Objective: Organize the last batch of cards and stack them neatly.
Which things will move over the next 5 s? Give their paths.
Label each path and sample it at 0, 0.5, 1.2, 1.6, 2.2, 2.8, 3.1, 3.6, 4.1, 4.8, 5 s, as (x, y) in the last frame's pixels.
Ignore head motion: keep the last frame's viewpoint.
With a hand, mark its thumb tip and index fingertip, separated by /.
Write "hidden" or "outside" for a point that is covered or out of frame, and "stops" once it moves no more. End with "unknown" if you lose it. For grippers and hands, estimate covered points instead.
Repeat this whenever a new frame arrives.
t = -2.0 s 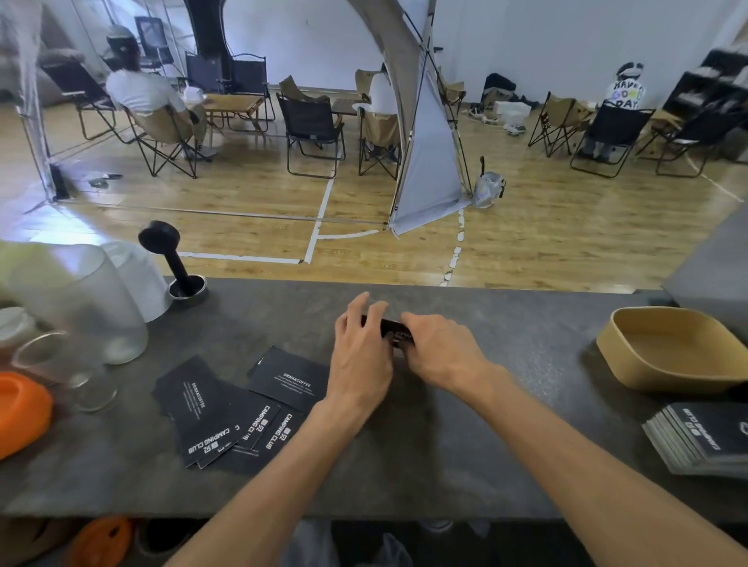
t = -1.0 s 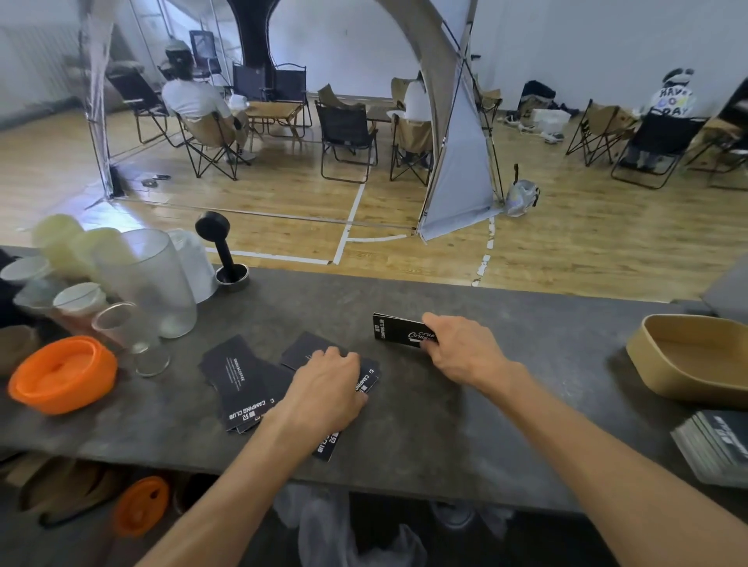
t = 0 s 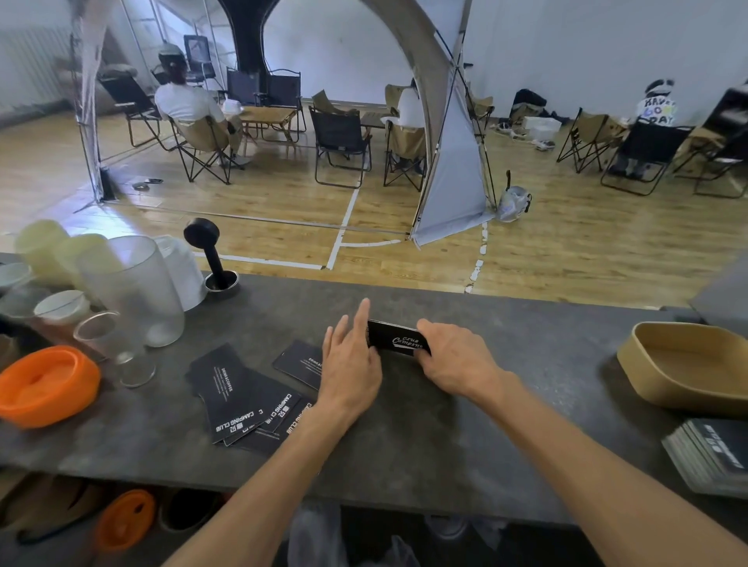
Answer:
black printed card: (302, 364) (302, 364) (330, 333) (367, 334) hidden hidden hidden hidden hidden hidden hidden
black printed card: hidden hidden (348, 383) (348, 383) (348, 383) (336, 376) (345, 378) (352, 355) hidden hidden hidden
left hand: (367, 347)/(359, 298) (360, 351)/(353, 314) (310, 331)/(322, 336) (318, 328)/(324, 329) (370, 345)/(369, 301) (326, 373)/(292, 343) (324, 357)/(307, 343) (322, 350)/(327, 322) (375, 340)/(375, 308) (356, 354)/(340, 309) (280, 402)/(252, 362)
right hand: (415, 343)/(424, 340) (406, 337)/(417, 334) (406, 336)/(417, 332) (409, 344)/(417, 336) (417, 334)/(416, 330) (414, 332)/(416, 328) (414, 333)/(418, 329) (415, 334)/(417, 331) (410, 335)/(418, 335) (401, 338)/(409, 335) (401, 339)/(410, 337)

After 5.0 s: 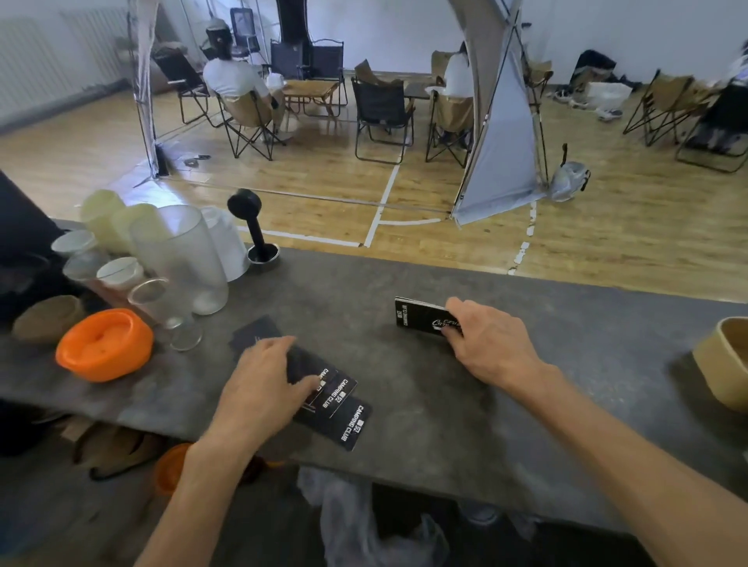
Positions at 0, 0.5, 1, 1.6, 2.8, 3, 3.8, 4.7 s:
small bunch of black cards: (425, 317) (426, 319) (372, 322) (347, 328) (349, 323) stops
black printed card: (255, 343) (239, 373) (256, 363) hidden hidden hidden hidden hidden
black printed card: hidden hidden hidden (262, 368) (260, 361) (251, 349) hidden hidden
left hand: (317, 375)/(291, 334) (298, 387)/(288, 367) (255, 304)/(280, 315) (325, 302)/(327, 297) (302, 391)/(294, 356) (247, 361)/(262, 352) (326, 325)/(314, 291) (328, 339)/(304, 297)
right hand: (443, 320)/(453, 319) (441, 323)/(454, 323) (389, 325)/(400, 329) (365, 324)/(374, 322) (362, 321)/(375, 314) (363, 320)/(375, 314) (375, 330)/(375, 317) (367, 324)/(375, 316)

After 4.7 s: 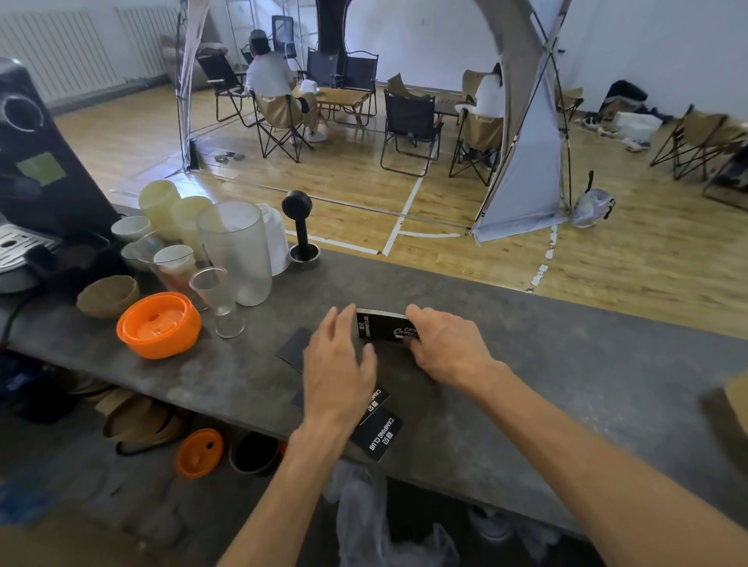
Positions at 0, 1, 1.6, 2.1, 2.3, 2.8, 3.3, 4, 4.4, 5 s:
black printed card: (294, 348) (347, 348) hidden hidden hidden hidden hidden hidden hidden hidden
black printed card: (373, 400) (373, 400) (373, 400) (373, 400) (373, 400) (368, 380) (376, 329) hidden hidden hidden
left hand: (369, 340)/(349, 299) (284, 320)/(298, 319) (366, 334)/(345, 300) (364, 345)/(362, 295) (366, 366)/(336, 325) (386, 394)/(388, 397) (321, 318)/(320, 316) (367, 342)/(367, 300) (370, 346)/(365, 292) (408, 397)/(380, 359)

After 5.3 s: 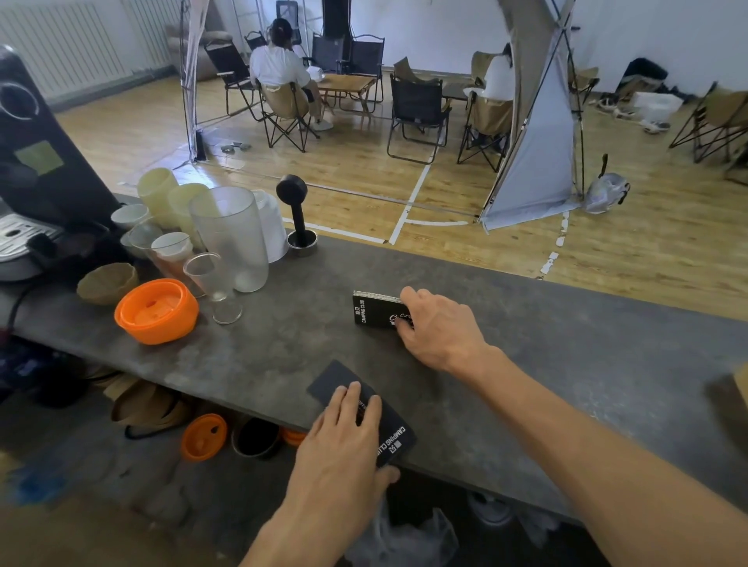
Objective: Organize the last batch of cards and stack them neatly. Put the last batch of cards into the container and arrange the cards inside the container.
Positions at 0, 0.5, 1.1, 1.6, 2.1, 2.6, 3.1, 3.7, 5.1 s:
small bunch of black cards: (383, 311) (393, 311) (386, 312) (408, 323) (566, 358) outside outside outside hidden
tan paper container: (742, 383) (742, 383) (742, 383) (742, 383) (742, 383) (742, 383) (742, 383) (742, 383) (582, 394)
black printed card: (361, 409) (351, 317) hidden hidden hidden hidden hidden hidden hidden
left hand: (402, 455)/(380, 373) (322, 299)/(327, 297) (376, 320)/(372, 276) (397, 337)/(397, 288) (521, 370)/(546, 310) outside outside outside (507, 413)/(523, 421)
right hand: (395, 312)/(404, 303) (405, 327)/(404, 308) (408, 323)/(403, 305) (428, 333)/(430, 319) (567, 360)/(580, 345) outside outside outside (609, 435)/(619, 437)

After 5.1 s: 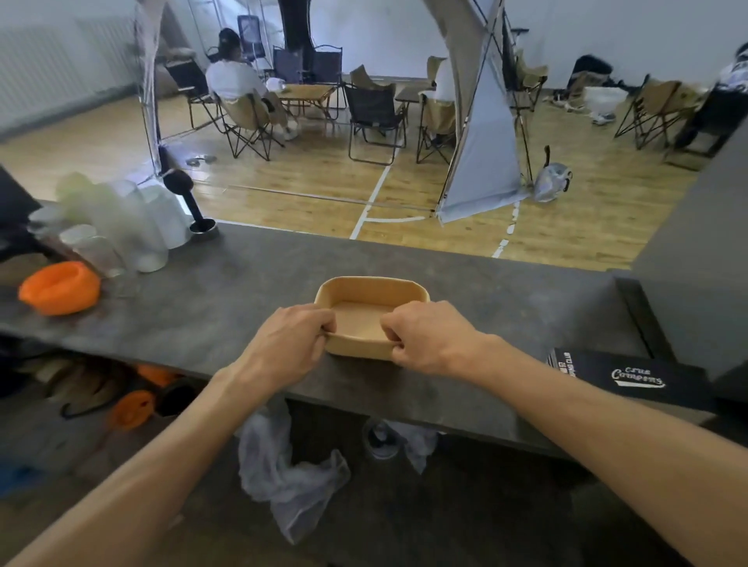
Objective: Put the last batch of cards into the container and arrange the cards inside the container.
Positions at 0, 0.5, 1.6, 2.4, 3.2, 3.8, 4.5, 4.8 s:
thick stack of black cards: (629, 379) (629, 379) (617, 377) (401, 389) (379, 299) (370, 321) (366, 325) (368, 327)
left hand: (320, 336)/(330, 340) (458, 340)/(452, 323) (590, 401)/(598, 368) (387, 408)/(406, 357) (364, 309)/(371, 279) (358, 323)/(364, 306) (366, 326)/(364, 314) (376, 335)/(362, 319)
right hand: (394, 345)/(398, 344) (467, 337)/(477, 308) (641, 415)/(662, 378) (416, 404)/(409, 373) (382, 316)/(383, 280) (387, 332)/(381, 307) (357, 333)/(379, 323) (365, 351)/(373, 323)

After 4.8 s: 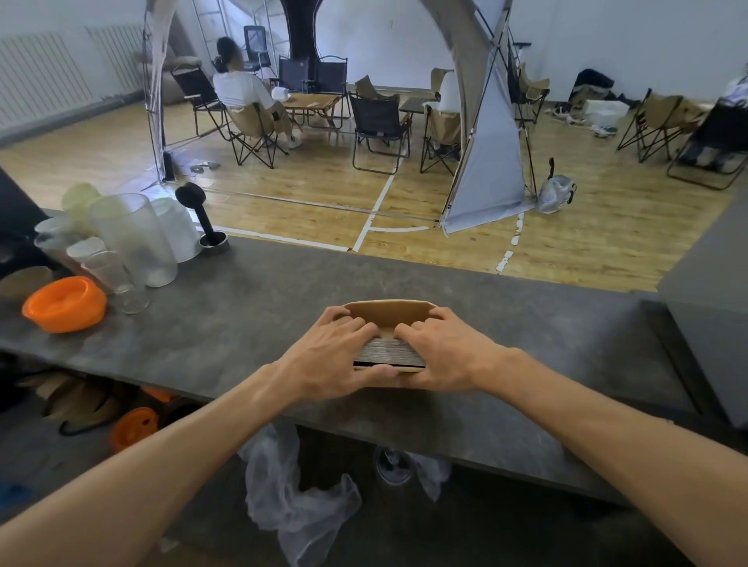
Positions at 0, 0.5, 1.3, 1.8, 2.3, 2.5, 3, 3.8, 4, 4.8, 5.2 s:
stack of black cards: (629, 439) (629, 439) (629, 439) (629, 437) (629, 472) (628, 443) (612, 403) (394, 294) (388, 301) (386, 320) (384, 324)
left hand: (400, 363)/(383, 343) (404, 365)/(388, 338) (570, 381)/(545, 356) (637, 487)/(629, 430) (623, 505)/(633, 461) (632, 464)/(632, 427) (615, 422)/(616, 394) (382, 315)/(380, 284) (366, 319)/(366, 293) (373, 338)/(381, 293) (387, 346)/(385, 289)
right hand: (387, 378)/(394, 347) (388, 384)/(389, 332) (552, 384)/(551, 345) (655, 498)/(667, 434) (681, 517)/(686, 469) (683, 482)/(680, 435) (650, 441)/(646, 401) (409, 315)/(413, 288) (400, 320)/(401, 292) (389, 331)/(383, 297) (381, 339)/(383, 290)

